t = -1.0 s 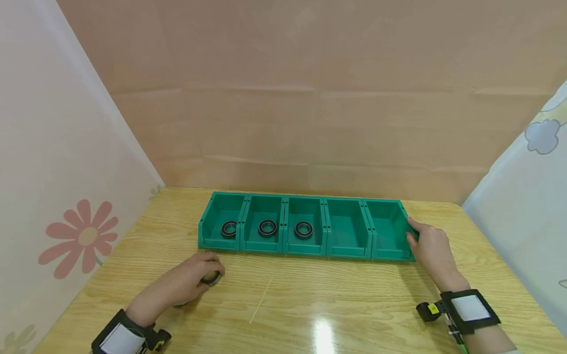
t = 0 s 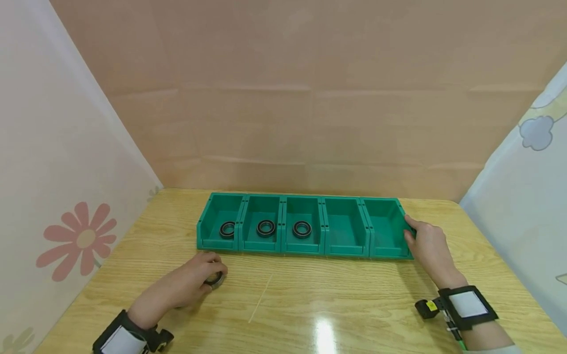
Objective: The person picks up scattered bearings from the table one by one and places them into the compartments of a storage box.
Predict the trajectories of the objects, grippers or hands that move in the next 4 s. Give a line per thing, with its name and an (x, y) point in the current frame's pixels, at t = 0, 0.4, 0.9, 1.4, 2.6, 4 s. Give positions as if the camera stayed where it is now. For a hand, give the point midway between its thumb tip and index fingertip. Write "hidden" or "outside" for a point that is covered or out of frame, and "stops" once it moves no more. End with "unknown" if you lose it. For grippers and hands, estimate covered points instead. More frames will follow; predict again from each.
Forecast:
black and silver ball bearing: (214, 277) (226, 276) (248, 277) (264, 276) (298, 268) (338, 229)
left hand: (221, 288) (234, 286) (256, 288) (271, 287) (305, 281) (344, 244)

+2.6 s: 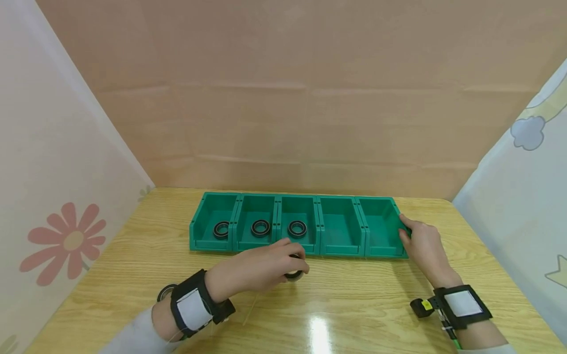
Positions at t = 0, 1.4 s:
black and silver ball bearing: (293, 269) (334, 229)
left hand: (301, 283) (340, 245)

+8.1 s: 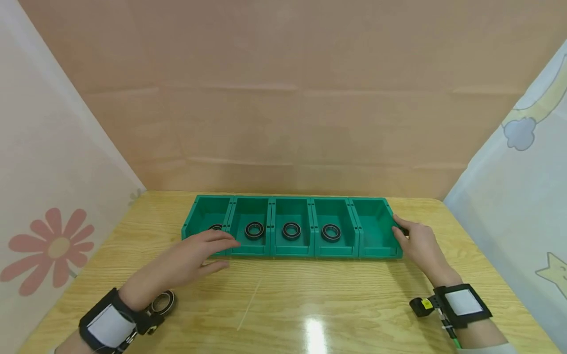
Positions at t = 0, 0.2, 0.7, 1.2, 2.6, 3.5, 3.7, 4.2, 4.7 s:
black and silver ball bearing: (161, 303) (161, 303) (161, 303) (164, 303) (167, 307) (199, 302) (211, 298) (232, 292) (254, 292)
left hand: (236, 260) (217, 274) (191, 293) (186, 303) (175, 319) (210, 314) (220, 311) (241, 305) (264, 310)

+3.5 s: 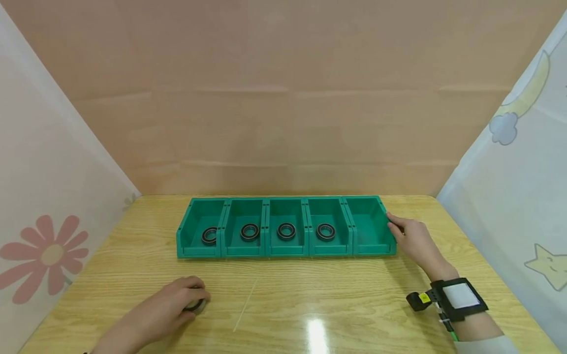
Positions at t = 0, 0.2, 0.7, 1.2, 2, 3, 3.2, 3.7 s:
black and silver ball bearing: (194, 303) (205, 299) (226, 292) (249, 291) (307, 292) (348, 268) (358, 261) (370, 238)
left hand: (206, 316) (216, 312) (237, 306) (259, 309) (316, 312) (356, 285) (366, 277) (382, 255)

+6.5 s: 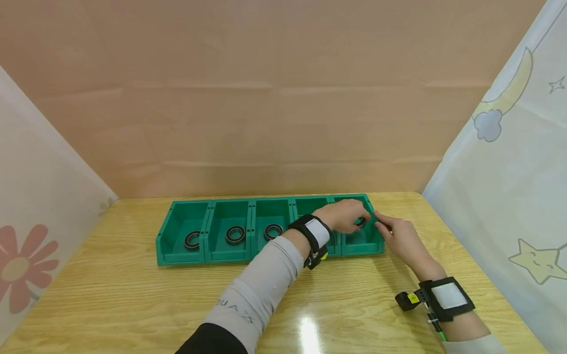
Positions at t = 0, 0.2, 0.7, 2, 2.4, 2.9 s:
black and silver ball bearing: (360, 220) (359, 223) (357, 231) (360, 236) stops
left hand: (370, 231) (369, 233) (370, 236) (365, 241) (365, 242) (370, 241)

